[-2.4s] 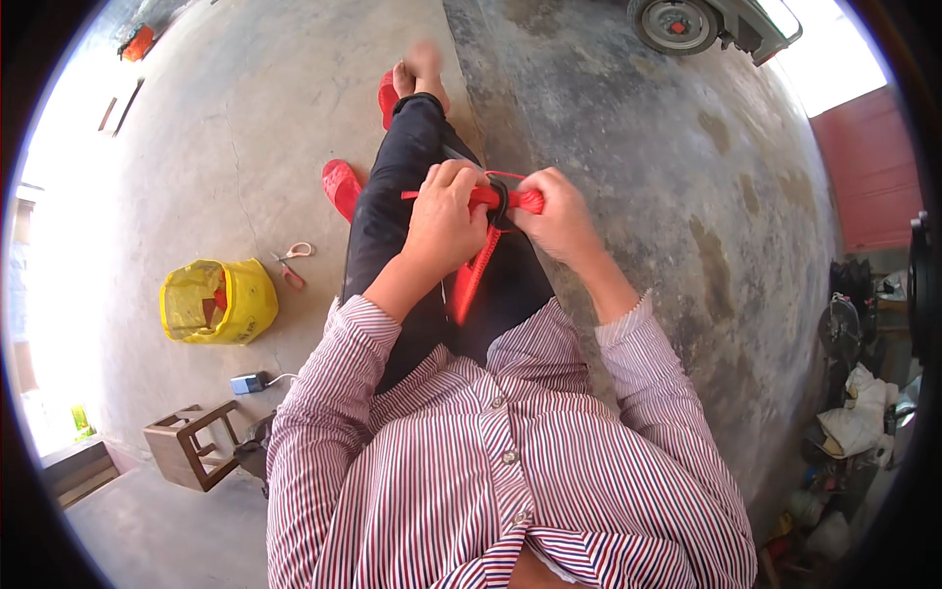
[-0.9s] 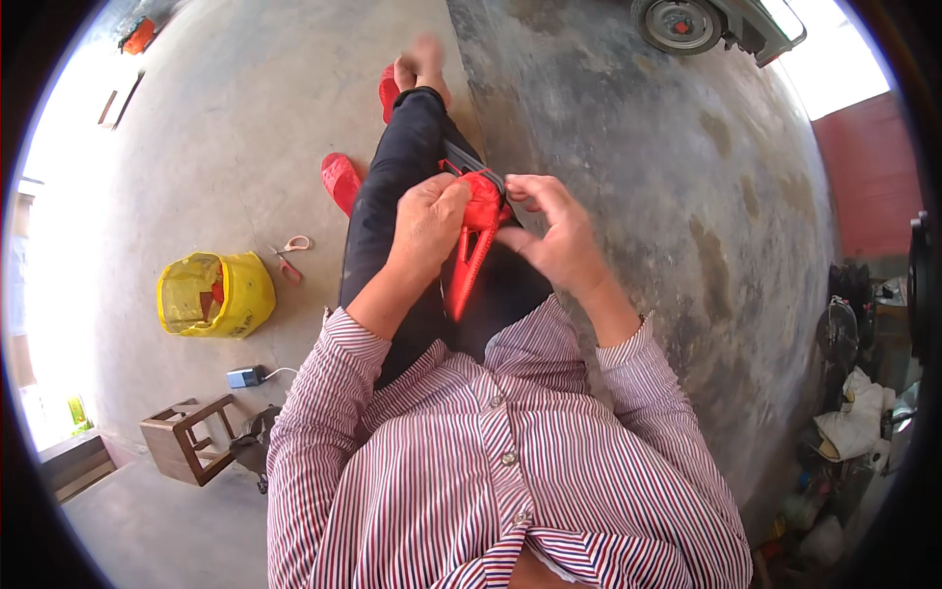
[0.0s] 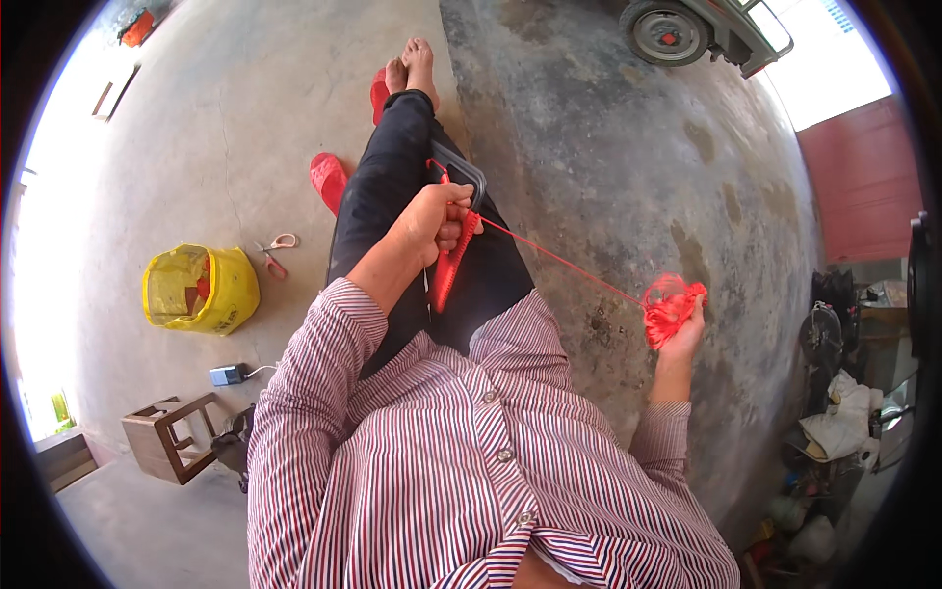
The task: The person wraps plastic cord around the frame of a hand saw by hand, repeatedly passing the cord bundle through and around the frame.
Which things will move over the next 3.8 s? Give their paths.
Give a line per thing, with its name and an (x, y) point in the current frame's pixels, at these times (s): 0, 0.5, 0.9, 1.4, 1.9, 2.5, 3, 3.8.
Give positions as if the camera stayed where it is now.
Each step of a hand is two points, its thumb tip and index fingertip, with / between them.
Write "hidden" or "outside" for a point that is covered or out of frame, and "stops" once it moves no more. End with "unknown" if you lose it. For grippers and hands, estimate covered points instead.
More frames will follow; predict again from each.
red plastic cord bundle: (671, 311) (501, 254) (417, 184) (497, 226) (538, 224) (522, 247) (528, 330) (530, 222)
grey saw frame partly wrapped in red cord: (456, 224) (457, 192) (457, 218) (459, 219) (464, 211) (458, 218) (461, 221) (458, 225)
left hand: (469, 202)/(462, 201) (504, 255)/(514, 224) (439, 193)/(450, 179) (469, 224)/(470, 207) (493, 224)/(491, 212) (477, 194)/(484, 204) (481, 201)/(493, 216) (468, 183)/(465, 197)
right hand: (697, 293)/(669, 282) (546, 258)/(499, 257) (493, 208)/(494, 185) (533, 216)/(528, 218) (548, 228)/(546, 201) (520, 223)/(519, 224) (496, 348)/(513, 339) (521, 228)/(517, 204)

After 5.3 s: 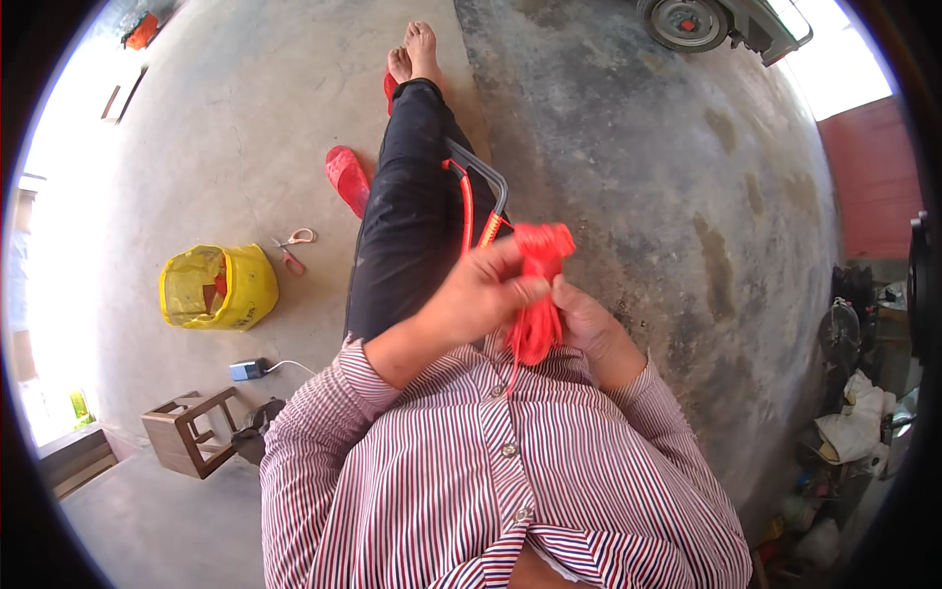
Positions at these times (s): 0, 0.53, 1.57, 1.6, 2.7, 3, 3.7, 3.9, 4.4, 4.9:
red plastic cord bundle: (537, 292) (479, 192) (458, 467) (466, 471) (515, 197) (641, 238) (557, 291) (518, 264) (478, 209) (424, 185)
left hand: (540, 283)/(551, 252) (478, 202)/(478, 189) (507, 231)/(503, 208) (507, 231)/(502, 209) (491, 182)/(494, 197) (487, 187)/(487, 202) (543, 277)/(536, 243) (519, 265)/(528, 234) (448, 171)/(475, 142) (452, 203)/(463, 186)
right hand: (550, 276)/(514, 290) (507, 212)/(510, 185) (424, 446)/(394, 415) (445, 454)/(405, 419) (520, 204)/(524, 180) (704, 206)/(676, 190) (595, 248)/(555, 243) (559, 224)/(519, 228) (586, 165)/(531, 162) (512, 210)/(511, 179)

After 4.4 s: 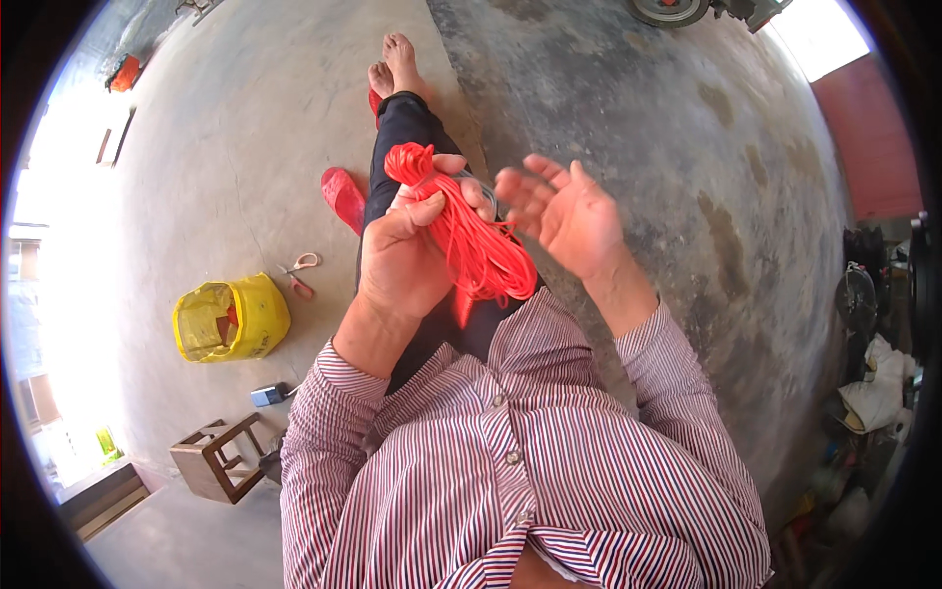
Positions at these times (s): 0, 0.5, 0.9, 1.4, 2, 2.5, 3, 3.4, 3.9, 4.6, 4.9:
red plastic cord bundle: (464, 228) (416, 201) (505, 196) (521, 380) (547, 240) (473, 219) (637, 258) (709, 246) (456, 230) (576, 197) (727, 268)
grey saw frame partly wrapped in red cord: (475, 206) (479, 235) (475, 238) (479, 227) (470, 236) (468, 248) (473, 233) (471, 232) (472, 229) (479, 237) (481, 236)
left hand: (428, 194)/(454, 159) (446, 216)/(455, 197) (481, 223)/(475, 197) (506, 244)/(497, 212) (460, 183)/(469, 189) (455, 191)/(459, 203) (489, 205)/(488, 217) (478, 204)/(476, 218) (460, 226)/(470, 197) (478, 211)/(475, 197) (500, 218)/(508, 220)
right hand: (576, 163)/(520, 167) (508, 216)/(504, 184) (535, 203)/(544, 179) (542, 396)/(512, 358) (562, 240)/(555, 228) (498, 222)/(493, 195) (665, 231)/(638, 203) (726, 242)/(710, 214) (545, 244)/(523, 253) (624, 204)/(615, 182) (747, 235)/(737, 219)

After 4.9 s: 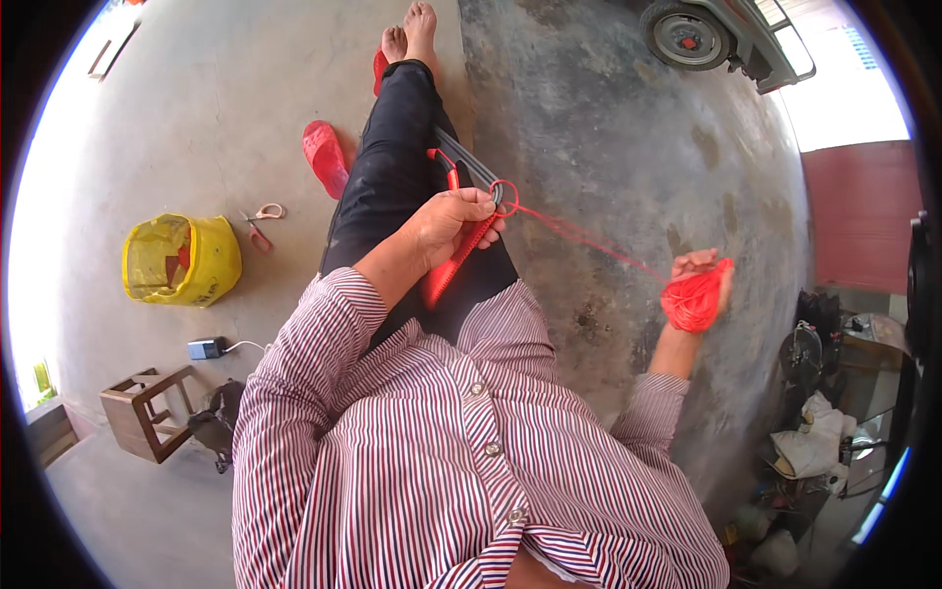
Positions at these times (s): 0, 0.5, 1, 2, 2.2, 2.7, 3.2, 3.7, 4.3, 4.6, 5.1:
red plastic cord bundle: (695, 296) (554, 262) (575, 279) (659, 192) (725, 287) (575, 297) (400, 165) (552, 193) (430, 488) (622, 390) (489, 231)
grey saw frame partly wrapped in red cord: (465, 218) (464, 216) (466, 199) (465, 218) (463, 214) (467, 201) (465, 219) (462, 214) (469, 212) (469, 219) (460, 215)
left hand: (489, 204)/(496, 208) (484, 198)/(495, 209) (500, 215)/(492, 188) (478, 174)/(480, 191) (484, 180)/(482, 190) (493, 233)/(490, 227) (426, 179)/(447, 168) (478, 215)/(474, 193) (496, 222)/(487, 204) (486, 173)/(487, 179) (457, 168)/(456, 179)
right hand: (720, 270)/(714, 253) (536, 249)/(535, 250) (587, 268)/(575, 254) (715, 215)/(694, 181) (751, 268)/(738, 241) (595, 271)/(578, 267) (535, 206)/(523, 187) (581, 202)/(584, 184) (420, 466)/(401, 441) (658, 363)/(634, 323) (490, 204)/(486, 192)

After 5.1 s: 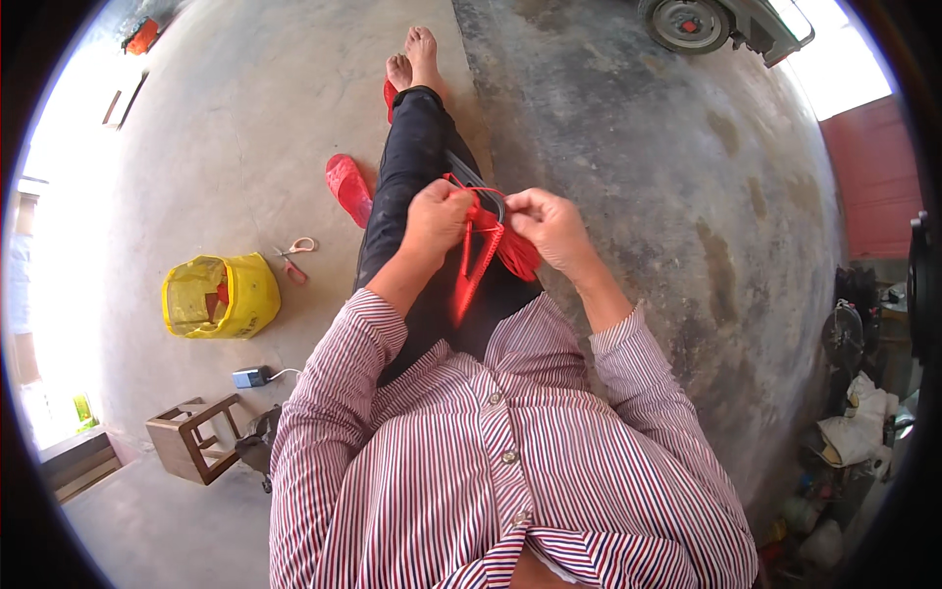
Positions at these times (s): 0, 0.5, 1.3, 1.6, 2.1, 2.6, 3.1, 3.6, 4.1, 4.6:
red plastic cord bundle: (508, 247) (624, 175) (542, 308) (491, 250) (422, 203) (561, 205) (537, 385) (523, 225) (516, 204) (674, 276)
left hand: (471, 189)/(471, 200) (487, 197)/(482, 213) (552, 310)/(551, 278) (490, 239)/(505, 207) (456, 221)/(462, 209) (506, 244)/(500, 231) (515, 231)/(498, 211) (489, 201)/(488, 218) (482, 188)/(479, 206) (482, 196)/(509, 218)
right hand: (506, 221)/(501, 210) (686, 173)/(664, 148) (565, 281)/(532, 273) (575, 200)/(524, 209) (515, 218)/(513, 203) (612, 199)/(605, 183) (546, 390)/(514, 338) (529, 235)/(524, 220) (511, 209)/(518, 185) (719, 232)/(698, 233)

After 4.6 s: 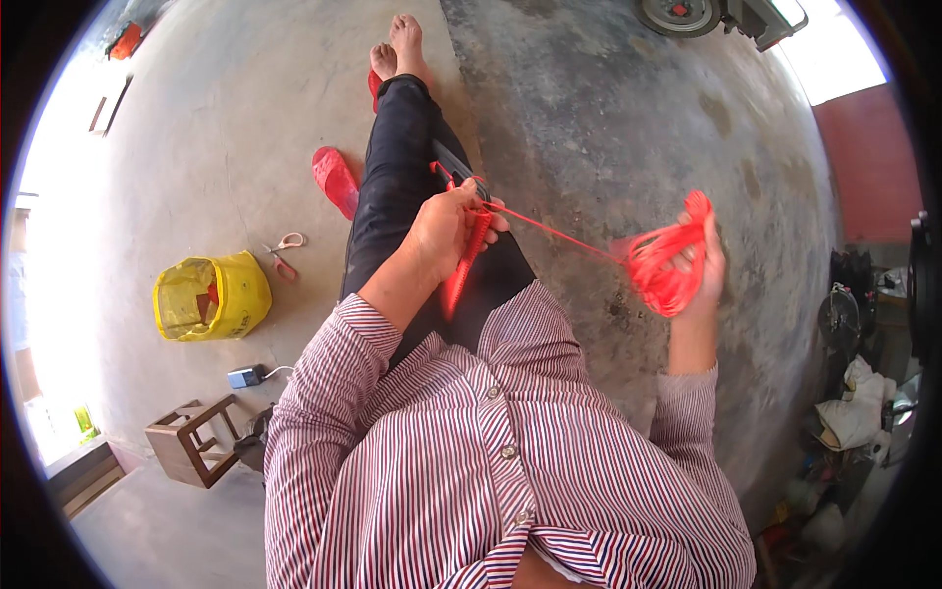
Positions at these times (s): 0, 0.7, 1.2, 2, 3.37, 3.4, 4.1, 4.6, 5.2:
red plastic cord bundle: (670, 261) (619, 323) (533, 268) (530, 261) (525, 241) (525, 242) (526, 280) (534, 267) (561, 257)
grey saw frame partly wrapped in red cord: (465, 228) (465, 230) (462, 227) (454, 224) (452, 228) (452, 229) (460, 208) (458, 210) (496, 186)
left hand: (470, 184)/(499, 205) (475, 211)/(492, 216) (476, 221)/(494, 227) (497, 214)/(503, 216) (454, 191)/(474, 202) (452, 190)/(473, 202) (438, 161)/(474, 176) (436, 161)/(487, 171) (519, 262)/(524, 241)
right hand: (715, 215)/(693, 216) (619, 297)/(622, 296) (510, 251)/(500, 241) (507, 244)/(502, 242) (493, 220)/(492, 216) (493, 221)/(492, 218) (489, 258)/(491, 246) (516, 244)/(506, 226) (560, 226)/(555, 202)

